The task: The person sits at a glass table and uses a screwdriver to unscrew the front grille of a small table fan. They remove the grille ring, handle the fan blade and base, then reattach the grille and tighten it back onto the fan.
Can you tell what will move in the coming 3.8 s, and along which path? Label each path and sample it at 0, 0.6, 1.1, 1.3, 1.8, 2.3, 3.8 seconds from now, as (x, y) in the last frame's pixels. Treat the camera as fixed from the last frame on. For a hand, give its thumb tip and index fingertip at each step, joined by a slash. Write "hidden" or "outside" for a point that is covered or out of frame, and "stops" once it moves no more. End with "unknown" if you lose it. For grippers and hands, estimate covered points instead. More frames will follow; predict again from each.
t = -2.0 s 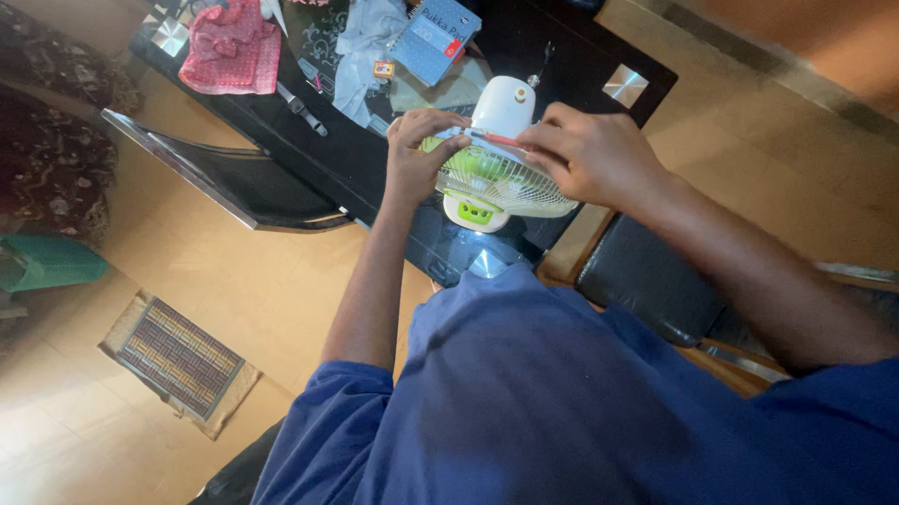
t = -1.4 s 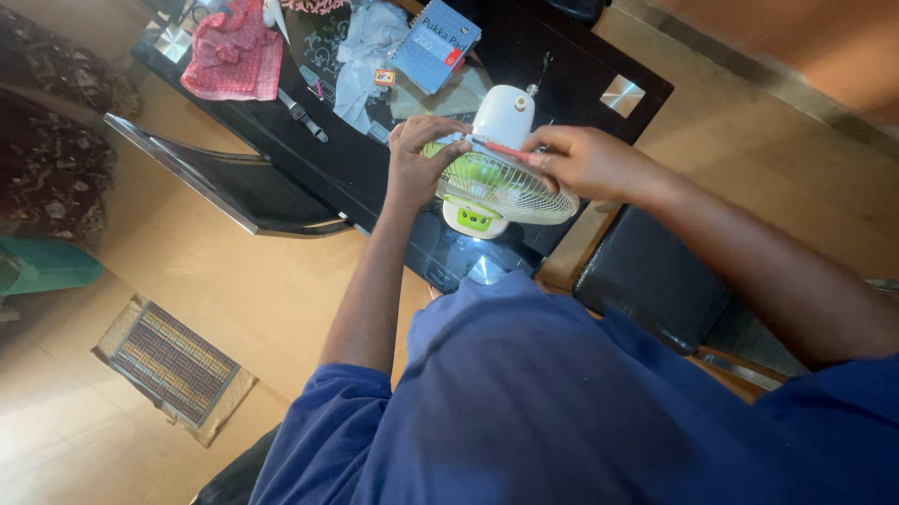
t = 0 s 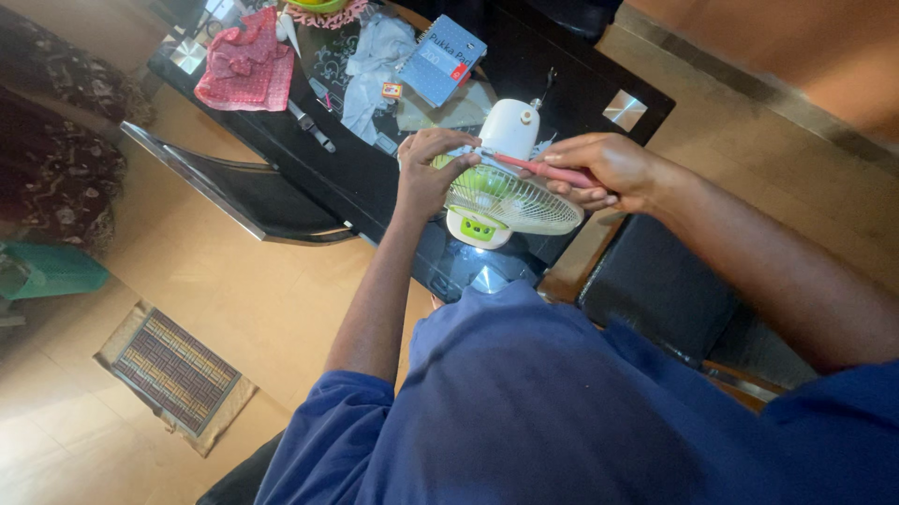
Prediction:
right hand: (554, 156)/(532, 175) (537, 168)/(521, 167) (538, 176)/(531, 155) (532, 176)/(521, 151) (536, 168)/(521, 154) (534, 163)/(519, 149) (545, 175)/(527, 155)

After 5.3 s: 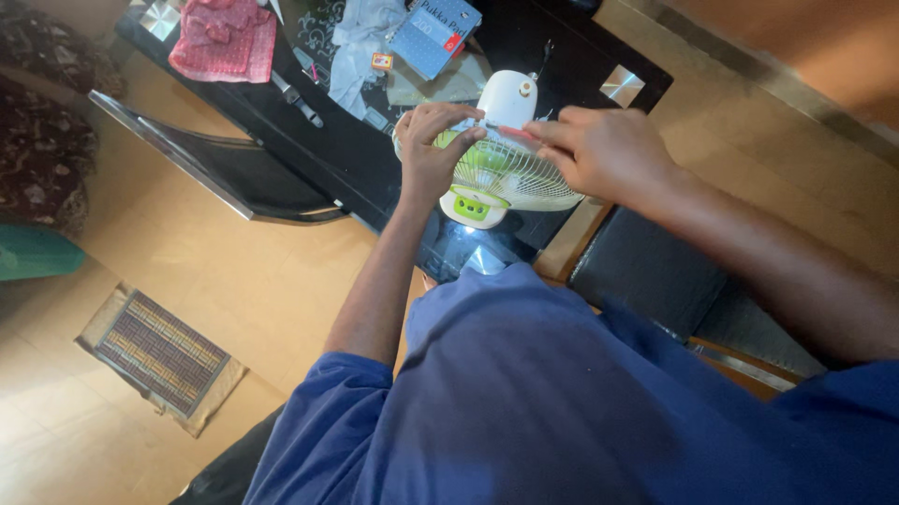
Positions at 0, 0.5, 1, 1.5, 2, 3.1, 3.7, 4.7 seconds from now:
right hand: (540, 156)/(532, 126) (517, 163)/(514, 139) (531, 156)/(506, 136) (547, 149)/(521, 131) (532, 146)/(507, 141) (534, 161)/(510, 126) (551, 150)/(536, 128) (548, 151)/(531, 143)

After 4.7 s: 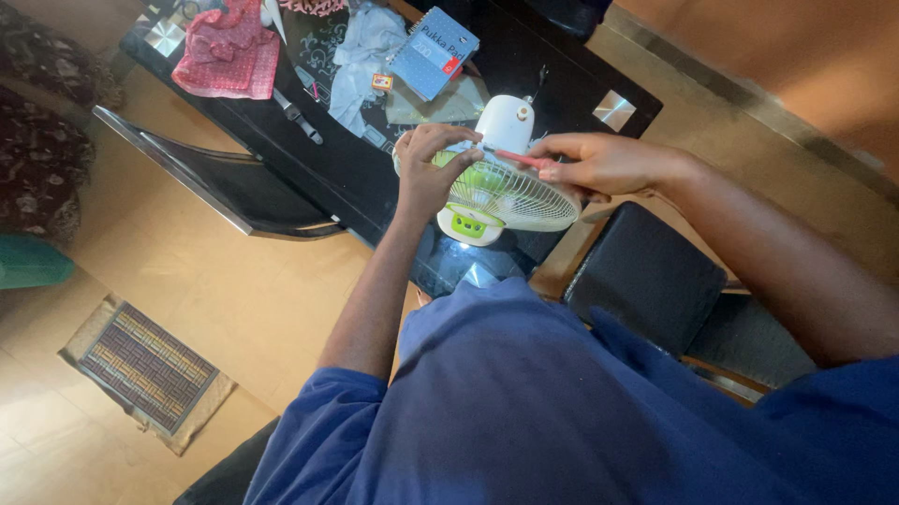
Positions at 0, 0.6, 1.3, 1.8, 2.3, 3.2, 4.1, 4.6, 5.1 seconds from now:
red-handled screwdriver: (538, 163) (527, 158) (543, 162) (551, 152) (536, 165) (544, 145) (546, 148) (542, 160) (542, 159)
right hand: (543, 172)/(526, 164) (542, 180)/(523, 154) (569, 148)/(568, 156) (576, 138)/(579, 143) (559, 154)/(572, 168) (575, 114)/(581, 147) (576, 126)/(582, 141) (559, 152)/(555, 178) (540, 168)/(546, 161)

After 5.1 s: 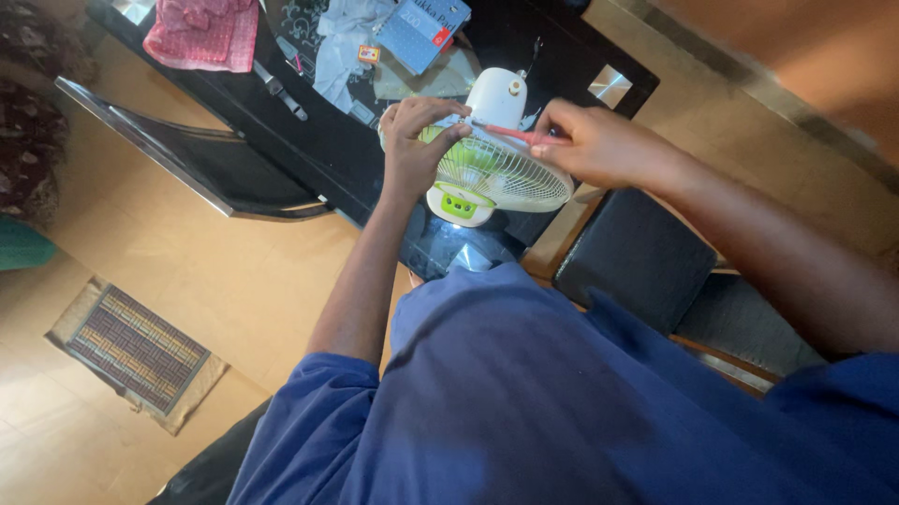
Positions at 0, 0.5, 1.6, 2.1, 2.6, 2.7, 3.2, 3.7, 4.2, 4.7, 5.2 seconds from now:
red-handled screwdriver: (535, 137) (509, 142) (531, 144) (518, 131) (524, 138) (506, 128) (532, 142) (523, 144) (504, 131) (523, 140) (525, 140)
right hand: (532, 147)/(539, 139) (523, 166)/(524, 143) (539, 149)/(514, 145) (531, 149)/(511, 123) (511, 145)/(493, 125) (532, 152)/(512, 124) (529, 139)/(504, 143) (522, 148)/(499, 137) (524, 155)/(497, 123) (525, 144)/(497, 134) (527, 143)/(498, 135)

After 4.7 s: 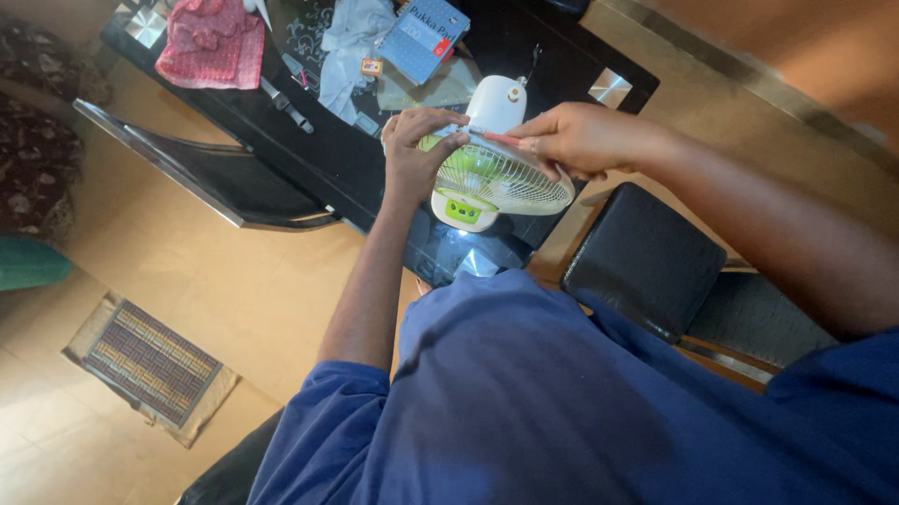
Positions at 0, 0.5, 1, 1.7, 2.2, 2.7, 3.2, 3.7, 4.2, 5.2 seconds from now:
red-handled screwdriver: (525, 144) (527, 144) (505, 130) (507, 131) (529, 143) (528, 141) (510, 132) (536, 140) (531, 134) (528, 141)

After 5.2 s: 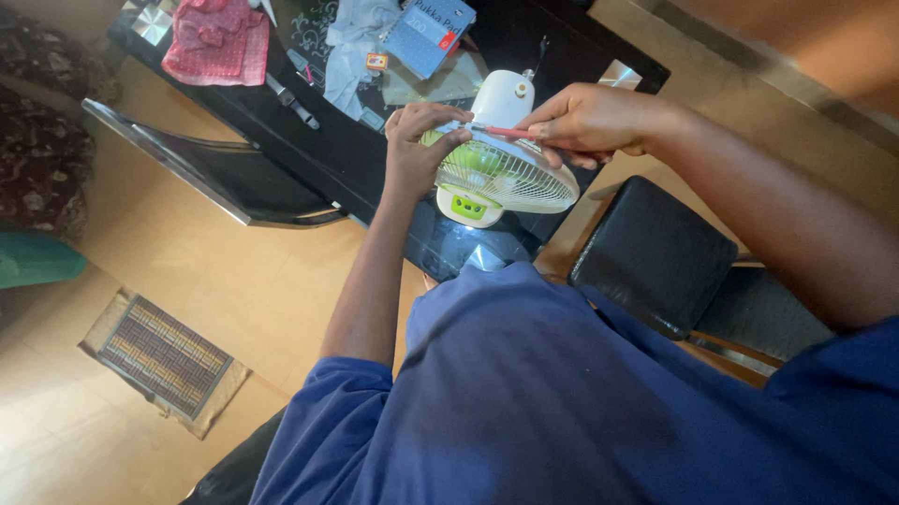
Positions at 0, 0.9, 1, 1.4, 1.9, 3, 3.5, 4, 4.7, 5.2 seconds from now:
red-handled screwdriver: (535, 136) (518, 130) (509, 125) (533, 141) (529, 133) (528, 137) (529, 137) (538, 131) (545, 136) (544, 144)
left hand: (471, 137)/(467, 125) (468, 137)/(463, 121) (467, 134)/(462, 119) (471, 136)/(465, 119) (468, 135)/(463, 119) (465, 138)/(460, 120) (464, 139)/(456, 122) (465, 140)/(458, 125) (473, 142)/(463, 124) (477, 140)/(425, 92)
right hand: (539, 136)/(516, 138) (521, 143)/(495, 122) (537, 143)/(506, 120) (539, 152)/(513, 142) (535, 149)/(511, 125) (530, 146)/(513, 130) (538, 150)/(519, 119) (552, 129)/(563, 115) (575, 133)/(582, 126) (578, 151)/(586, 137)

